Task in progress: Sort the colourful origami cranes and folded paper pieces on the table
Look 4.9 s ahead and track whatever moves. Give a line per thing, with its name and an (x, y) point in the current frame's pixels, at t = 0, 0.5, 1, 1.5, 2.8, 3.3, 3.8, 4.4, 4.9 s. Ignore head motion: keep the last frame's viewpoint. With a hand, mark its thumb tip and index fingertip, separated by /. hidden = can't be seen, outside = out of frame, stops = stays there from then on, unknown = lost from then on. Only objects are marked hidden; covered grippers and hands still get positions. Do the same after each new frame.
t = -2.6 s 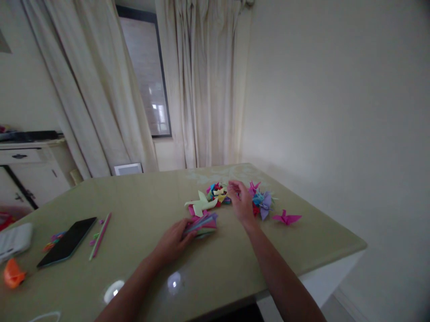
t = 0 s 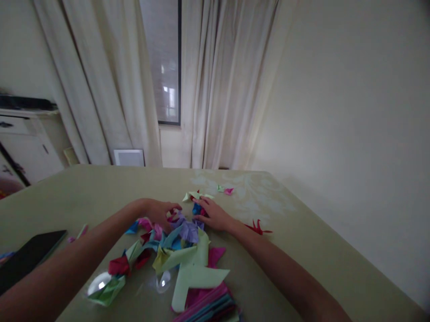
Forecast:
pale green paper pinwheel: (195, 267) (195, 267) (196, 238) (197, 217) (178, 199) (188, 198) hidden hidden hidden
magenta paper pinwheel: (212, 262) (212, 262) (212, 262) (212, 262) (212, 262) (212, 262) (218, 223) (189, 242) (189, 242)
pile of colourful origami: (168, 238) (174, 238) (181, 229) (174, 229) (176, 231) (177, 233) (184, 224) (188, 224) (193, 250)
left hand: (171, 232)/(180, 210) (179, 255)/(190, 212) (188, 229)/(189, 203) (147, 291)/(172, 232) (158, 267)/(182, 224) (131, 315)/(163, 256) (187, 228)/(194, 211) (186, 218)/(186, 203) (200, 247)/(195, 241)
right hand: (196, 218)/(194, 199) (239, 243)/(240, 213) unknown

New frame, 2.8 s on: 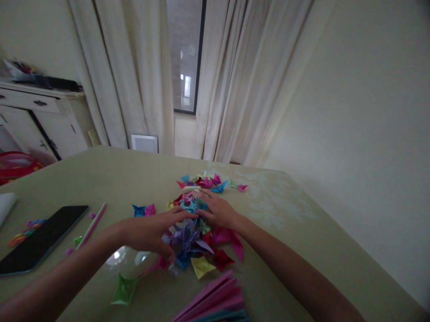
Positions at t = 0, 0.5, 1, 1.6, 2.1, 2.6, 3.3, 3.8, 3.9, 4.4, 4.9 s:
stack of colourful folded papers: (215, 301) (215, 301) (215, 301) (215, 301) (215, 301) (230, 292) (185, 217) (198, 233) (200, 237) (194, 222) hidden
pink folded paper: hidden hidden hidden hidden hidden hidden hidden hidden hidden (218, 311) outside
magenta paper pinwheel: (227, 238) (227, 238) (232, 220) (200, 234) (200, 234) (200, 234) hidden hidden hidden hidden hidden
pile of colourful origami: (191, 224) (190, 225) (199, 217) (203, 217) (211, 250) (182, 287) stops
left hand: (171, 256)/(195, 216) (144, 295)/(175, 244) (199, 220)/(207, 204) (199, 210)/(199, 195) (216, 245)/(210, 237) outside/(232, 312) (199, 239)/(194, 214) unknown
right hand: (197, 211)/(194, 192) (218, 181)/(224, 174) (195, 187)/(192, 192) (224, 227)/(220, 207) (213, 216)/(211, 196) (271, 283)/(256, 259) (231, 233)/(230, 227) (227, 242)/(227, 230) (217, 251)/(217, 251) (231, 239)/(230, 234) (236, 237)/(239, 221)

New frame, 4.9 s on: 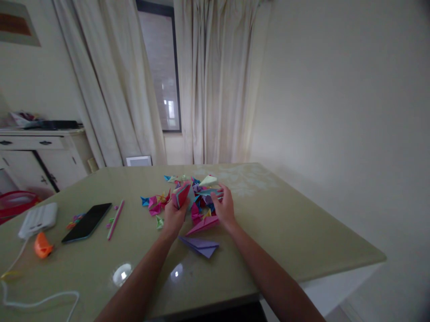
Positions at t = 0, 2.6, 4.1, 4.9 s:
lavender folded paper: (202, 247) (202, 247) (195, 248) (198, 180)
pink folded paper: (204, 224) (204, 224) (191, 240) (199, 171)
right hand: (213, 192)/(215, 187) (189, 184)/(191, 181) (199, 261)/(193, 242) (199, 178)/(196, 181)

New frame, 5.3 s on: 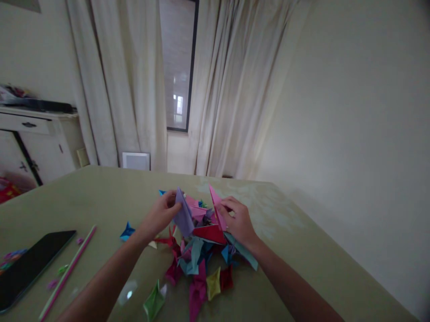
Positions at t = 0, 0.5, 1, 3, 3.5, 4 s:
lavender folded paper: (183, 215) (184, 234) (203, 264) hidden (185, 228) (177, 234)
pink folded paper: (218, 208) (199, 207) (224, 262) (155, 256) (138, 310) (138, 310)
pale green paper pinwheel: hidden hidden hidden (180, 220) (173, 267) (173, 267)
pile of colourful origami: (198, 246) (197, 241) (191, 236) (182, 234) (180, 245) (183, 252)
left hand: (185, 202)/(187, 197) (186, 230)/(188, 212) (199, 263)/(206, 237) (193, 202)/(189, 194) (173, 240)/(176, 231) (149, 230)/(159, 224)
right hand: (216, 205)/(212, 207) (205, 234)/(209, 209) (188, 217)/(181, 203) (167, 317)/(155, 303) (197, 237)/(195, 213) (207, 234)/(209, 210)

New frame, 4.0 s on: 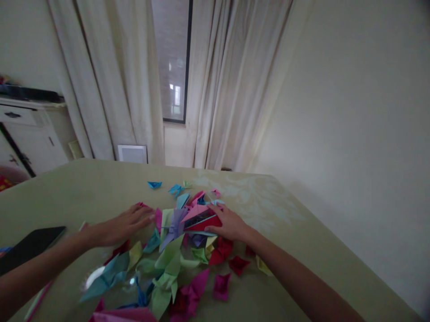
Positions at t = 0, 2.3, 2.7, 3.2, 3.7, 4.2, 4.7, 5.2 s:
lavender folded paper: (173, 228) (173, 228) (189, 238) (191, 243) (191, 243) (191, 243) (198, 259) (214, 238)
pale green paper pinwheel: (168, 273) (195, 220) (180, 217) (183, 213) (187, 213) hidden hidden hidden
pile of colourful origami: (180, 246) (167, 257) (168, 250) (180, 242) (178, 243) (184, 257) (181, 314) (188, 292)
right hand: (204, 228)/(207, 203) (209, 243)/(211, 216) (205, 204)/(204, 193) (186, 199)/(186, 193) (163, 188)/(166, 181) (144, 221)/(153, 222) (214, 245)/(213, 235) (230, 242)/(227, 242)

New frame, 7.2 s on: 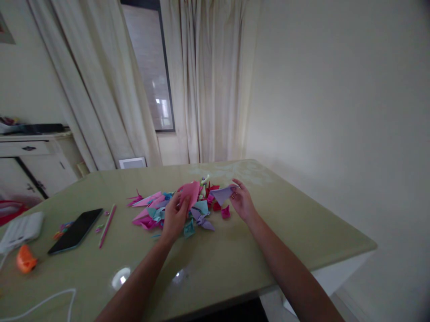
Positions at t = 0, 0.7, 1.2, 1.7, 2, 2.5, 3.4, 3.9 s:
lavender folded paper: (222, 194) (214, 184) (213, 194) (212, 197) (211, 204) (211, 200) (220, 190) (240, 191)
pink folded paper: (189, 194) (195, 196) (206, 196) (208, 199) hidden hidden hidden hidden
left hand: (190, 196)/(189, 199) (193, 203)/(197, 202) (203, 210)/(206, 195) (201, 211)/(210, 200) (201, 209)/(203, 211) (188, 201)/(192, 198) (175, 199)/(175, 198) (226, 229)/(234, 220)
right hand: (232, 188)/(234, 180) (224, 191)/(229, 192) (203, 205)/(203, 205) (209, 203)/(215, 188) (212, 202)/(216, 199) (215, 198)/(215, 197) (223, 189)/(223, 190) (243, 191)/(244, 190)

